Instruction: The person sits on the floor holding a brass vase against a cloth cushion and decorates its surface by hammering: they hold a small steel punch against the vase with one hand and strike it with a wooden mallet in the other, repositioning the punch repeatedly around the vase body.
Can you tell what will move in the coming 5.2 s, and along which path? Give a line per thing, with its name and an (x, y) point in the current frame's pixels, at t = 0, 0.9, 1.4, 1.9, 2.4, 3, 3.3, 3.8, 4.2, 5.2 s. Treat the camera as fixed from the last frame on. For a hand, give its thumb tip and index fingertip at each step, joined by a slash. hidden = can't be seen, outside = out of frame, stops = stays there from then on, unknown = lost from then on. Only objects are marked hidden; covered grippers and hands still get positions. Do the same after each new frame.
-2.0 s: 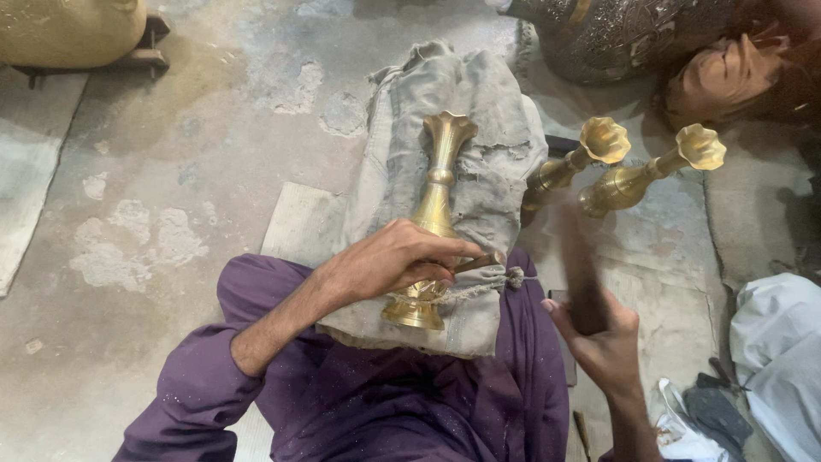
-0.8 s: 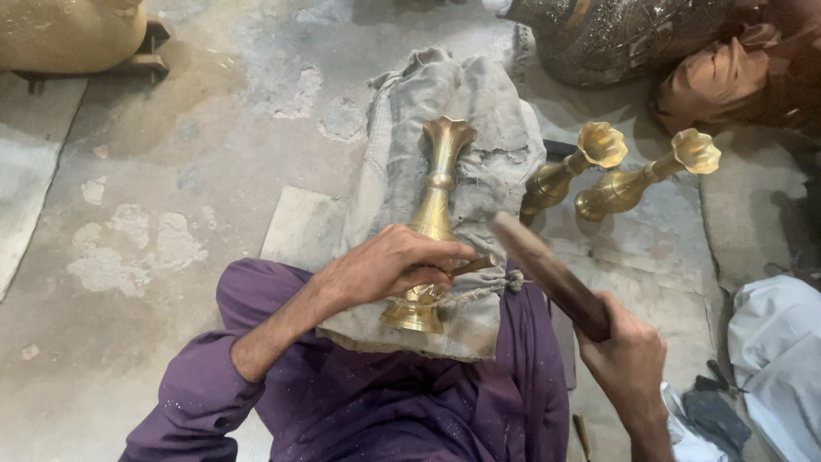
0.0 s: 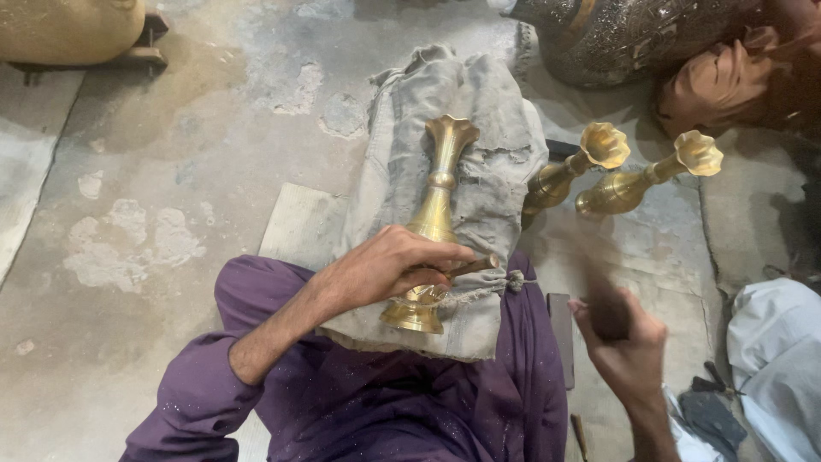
wooden mallet stick: (595, 282) (550, 279) (547, 279) (604, 275) (578, 269) (564, 264) (548, 273) (547, 263) (570, 261) (554, 271)
right hand: (575, 309)/(591, 291) (585, 315)/(595, 284) (589, 316)/(594, 285) (594, 305)/(622, 278) (592, 299)/(612, 268) (599, 305)/(607, 270) (599, 302)/(604, 275) (597, 298)/(594, 268) (600, 293)/(608, 264) (599, 302)/(601, 270)

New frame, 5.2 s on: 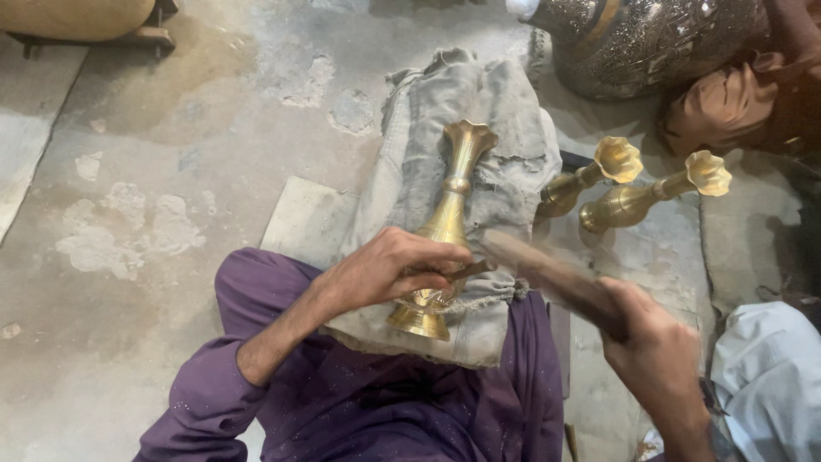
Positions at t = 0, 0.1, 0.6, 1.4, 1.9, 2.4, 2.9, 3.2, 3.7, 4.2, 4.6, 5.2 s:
small steel punch: (467, 271) (470, 268) (471, 268) (470, 268) (467, 269) (467, 266) (464, 267) (466, 262) (387, 250) (400, 243) (412, 242) (468, 258)
wooden mallet stick: (559, 281) (561, 273) (591, 279) (591, 269) (555, 274) (562, 272) (561, 275) (603, 260) (505, 310) (442, 316) (557, 296) (557, 244)
left hand: (447, 289)/(470, 256) (449, 286)/(473, 253) (449, 287)/(474, 252) (450, 284)/(476, 253) (448, 287)/(473, 252) (448, 285)/(473, 250) (447, 284)/(473, 247) (447, 282)/(471, 245) (407, 267)/(389, 235) (424, 271)/(404, 234) (424, 264)/(415, 227) (453, 280)/(477, 243)
right hand: (603, 314)/(608, 283) (612, 313)/(612, 282) (604, 311)/(610, 277) (607, 315)/(627, 266) (619, 301)/(603, 261) (619, 311)/(601, 261) (620, 303)/(612, 263) (621, 298)/(638, 244) (482, 360)/(499, 331) (453, 344)/(465, 319) (494, 334)/(507, 320) (542, 308)/(571, 260)

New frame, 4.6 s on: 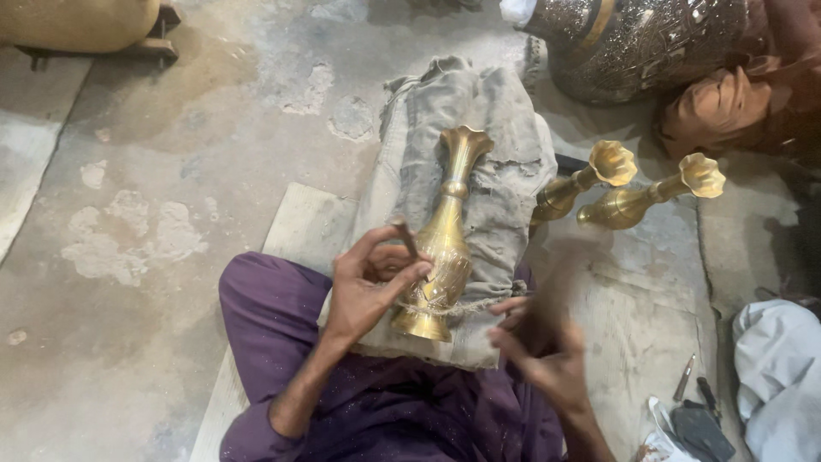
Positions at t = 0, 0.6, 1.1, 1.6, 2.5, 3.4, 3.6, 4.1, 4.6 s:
small steel punch: (410, 246) (466, 261) (469, 263) (465, 261) (466, 255) stops
wooden mallet stick: (554, 298) (554, 247) (609, 262) (554, 265) (626, 238) (622, 225) (595, 233) (596, 225) (601, 216)
left hand: (423, 268)/(414, 231) (451, 283)/(474, 246) (450, 282)/(475, 243) (452, 282)/(475, 246) (451, 279)/(468, 239) (452, 275)/(469, 237) (451, 275)/(466, 236) stops
right hand: (493, 336)/(505, 322) (540, 310)/(568, 262) (597, 297)/(624, 243) (606, 309)/(593, 252) (610, 290)/(639, 230) (624, 282)/(649, 217) (624, 269)/(626, 212) (618, 263)/(622, 205) (634, 267)/(634, 198)

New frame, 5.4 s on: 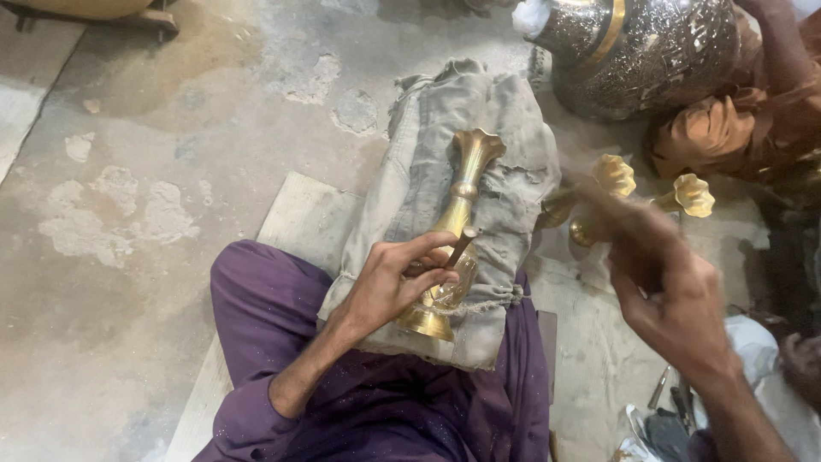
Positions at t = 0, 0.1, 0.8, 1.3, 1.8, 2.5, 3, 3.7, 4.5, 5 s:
small steel punch: (457, 252) (455, 252) (451, 248) (447, 252) (451, 249) (442, 250) stops
wooden mallet stick: (618, 227) (558, 243) (596, 225) (611, 178) (578, 197) (567, 196) (561, 227) (579, 230) (581, 228) (567, 201)
left hand: (451, 278)/(457, 236) (450, 278)/(456, 236) (452, 274)/(455, 233) (449, 277)/(447, 236) (450, 274)/(452, 232) (449, 274)/(439, 234) (449, 273)/(445, 231) (447, 274)/(439, 235) stops
right hand: (616, 259)/(634, 199) (620, 283)/(579, 231) (623, 279)/(600, 215) (613, 259)/(628, 187) (628, 269)/(611, 194) (623, 243)/(621, 174) (638, 265)/(603, 202) (627, 251)/(586, 208) (625, 242)/(582, 199) (644, 250)/(622, 174)

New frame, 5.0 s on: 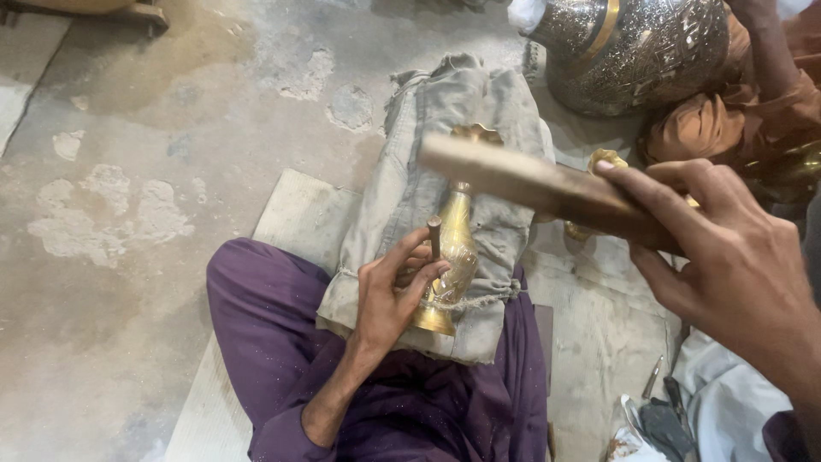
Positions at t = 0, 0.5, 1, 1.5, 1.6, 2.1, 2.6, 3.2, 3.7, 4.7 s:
wooden mallet stick: (564, 195) (577, 215) (577, 226) (549, 200) (561, 199) (556, 172) (551, 197) (571, 232) (559, 214) (580, 239)
right hand: (640, 242)/(619, 167) (616, 241)/(592, 192) (631, 252)/(596, 203) (620, 237)/(595, 174) (626, 247)/(606, 191) (626, 248)/(618, 161) (628, 248)/(596, 183) (622, 245)/(581, 199) (638, 243)/(598, 177) (636, 255)/(587, 208)

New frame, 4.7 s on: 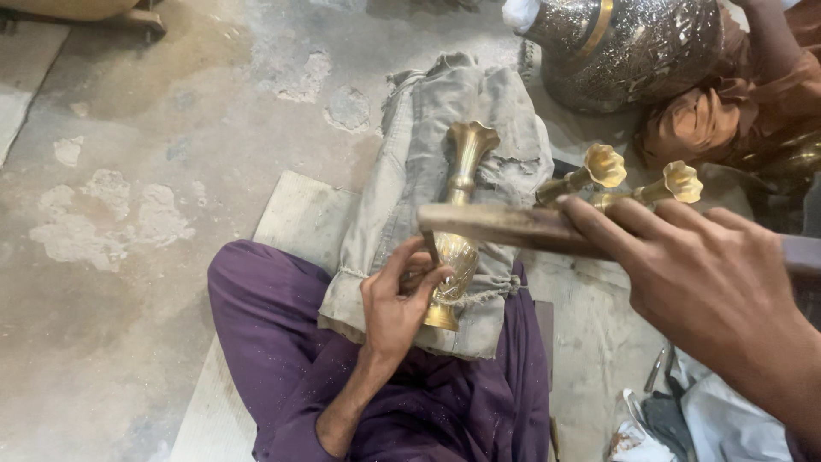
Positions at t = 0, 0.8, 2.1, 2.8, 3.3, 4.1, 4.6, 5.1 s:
wooden mallet stick: (577, 234) (576, 222) (564, 219) (571, 231) (579, 237) (570, 187) (574, 229) (582, 239)
right hand: (633, 248)/(584, 203) (633, 242)/(585, 199) (623, 238)/(586, 190) (617, 244)/(573, 203) (636, 253)/(588, 214) (638, 258)/(627, 176) (641, 252)/(594, 212) (640, 254)/(594, 213)

